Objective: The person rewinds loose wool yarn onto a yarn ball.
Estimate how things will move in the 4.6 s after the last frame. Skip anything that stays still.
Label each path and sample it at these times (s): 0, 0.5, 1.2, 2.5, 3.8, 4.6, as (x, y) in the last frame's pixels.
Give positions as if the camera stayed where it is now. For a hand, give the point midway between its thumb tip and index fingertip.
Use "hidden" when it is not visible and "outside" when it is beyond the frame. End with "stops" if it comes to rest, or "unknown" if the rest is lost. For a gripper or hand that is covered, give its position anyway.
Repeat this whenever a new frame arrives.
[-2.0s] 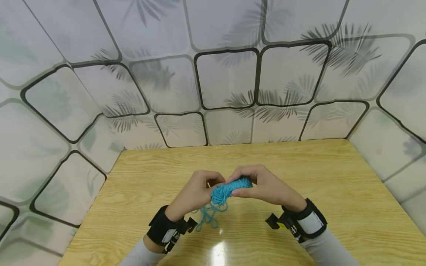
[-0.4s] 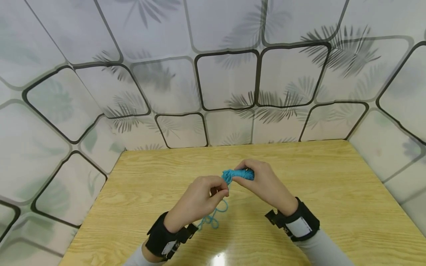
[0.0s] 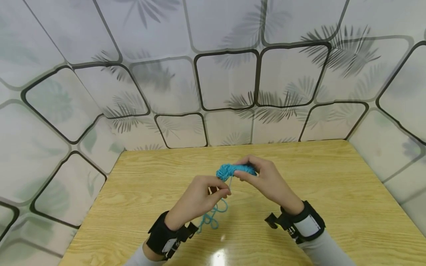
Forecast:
blue yarn ball with loose strand: (236, 171) (229, 189) (232, 196) (238, 172) (234, 197) (237, 193)
left hand: (231, 194) (225, 189) (224, 188) (230, 194) (224, 185) (225, 187)
right hand: (234, 170) (229, 186) (226, 200) (233, 172) (229, 201) (233, 197)

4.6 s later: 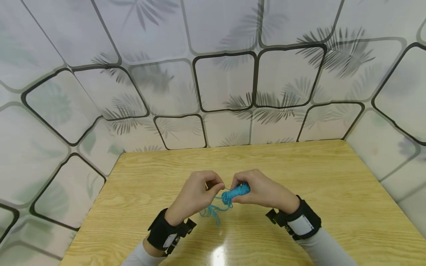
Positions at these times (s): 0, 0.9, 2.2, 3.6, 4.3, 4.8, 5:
blue yarn ball with loose strand: (236, 193) (234, 169) (232, 194) (233, 169) (231, 195) (234, 186) (234, 183)
right hand: (232, 197) (231, 169) (227, 199) (232, 172) (225, 197) (228, 191) (229, 187)

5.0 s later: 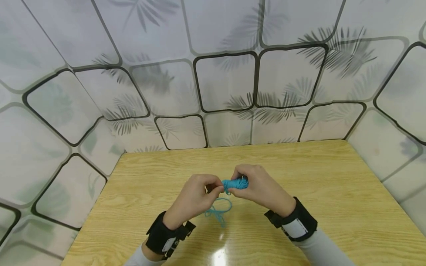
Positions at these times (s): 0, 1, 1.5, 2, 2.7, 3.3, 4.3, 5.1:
blue yarn ball with loose strand: (235, 184) (231, 174) (228, 186) (229, 202) (234, 178) (232, 170) (232, 194) (230, 174)
left hand: (224, 191) (227, 193) (229, 195) (220, 184) (225, 193) (225, 192) (220, 183) (227, 192)
right hand: (230, 188) (228, 174) (227, 185) (225, 205) (229, 181) (229, 170) (225, 197) (226, 175)

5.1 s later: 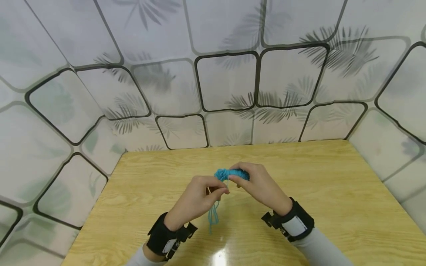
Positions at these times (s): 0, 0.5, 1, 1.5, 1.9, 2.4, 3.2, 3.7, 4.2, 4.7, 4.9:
blue yarn ball with loose strand: (231, 174) (227, 182) (230, 204) (234, 192) (236, 179) (230, 175) (231, 193) (237, 171) (235, 165) (229, 199) (232, 201)
left hand: (228, 191) (223, 190) (220, 183) (223, 190) (227, 196) (233, 196) (219, 187) (224, 194) (228, 196) (226, 189) (225, 188)
right hand: (227, 174) (228, 181) (226, 207) (229, 195) (228, 180) (228, 174) (227, 196) (234, 173) (235, 164) (228, 197) (228, 203)

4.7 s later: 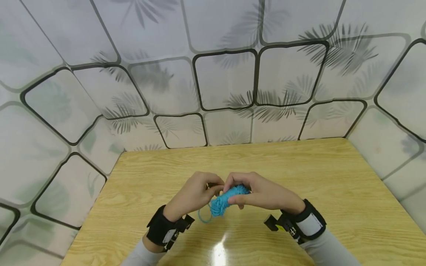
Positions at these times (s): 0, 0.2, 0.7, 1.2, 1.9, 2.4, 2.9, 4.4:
blue yarn ball with loose strand: (228, 199) (231, 201) (235, 180) (238, 166) (230, 177) (233, 201) (235, 183) (231, 196)
left hand: (226, 189) (224, 188) (223, 190) (229, 199) (228, 195) (222, 186) (225, 195) (225, 189)
right hand: (227, 197) (227, 203) (231, 183) (235, 166) (232, 174) (227, 203) (229, 186) (232, 194)

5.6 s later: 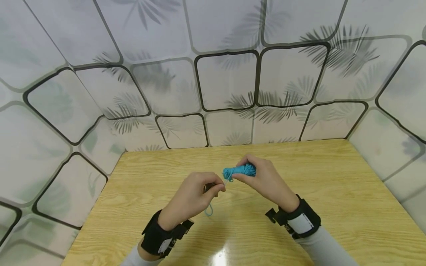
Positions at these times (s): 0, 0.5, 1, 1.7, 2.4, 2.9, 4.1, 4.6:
blue yarn ball with loose strand: (240, 171) (241, 167) (236, 166) (233, 200) (234, 195) (236, 191) (238, 172) (236, 183)
left hand: (225, 190) (228, 190) (231, 195) (223, 186) (222, 190) (223, 192) (234, 205) (227, 194)
right hand: (234, 172) (236, 167) (235, 165) (229, 202) (230, 199) (232, 193) (237, 172) (234, 183)

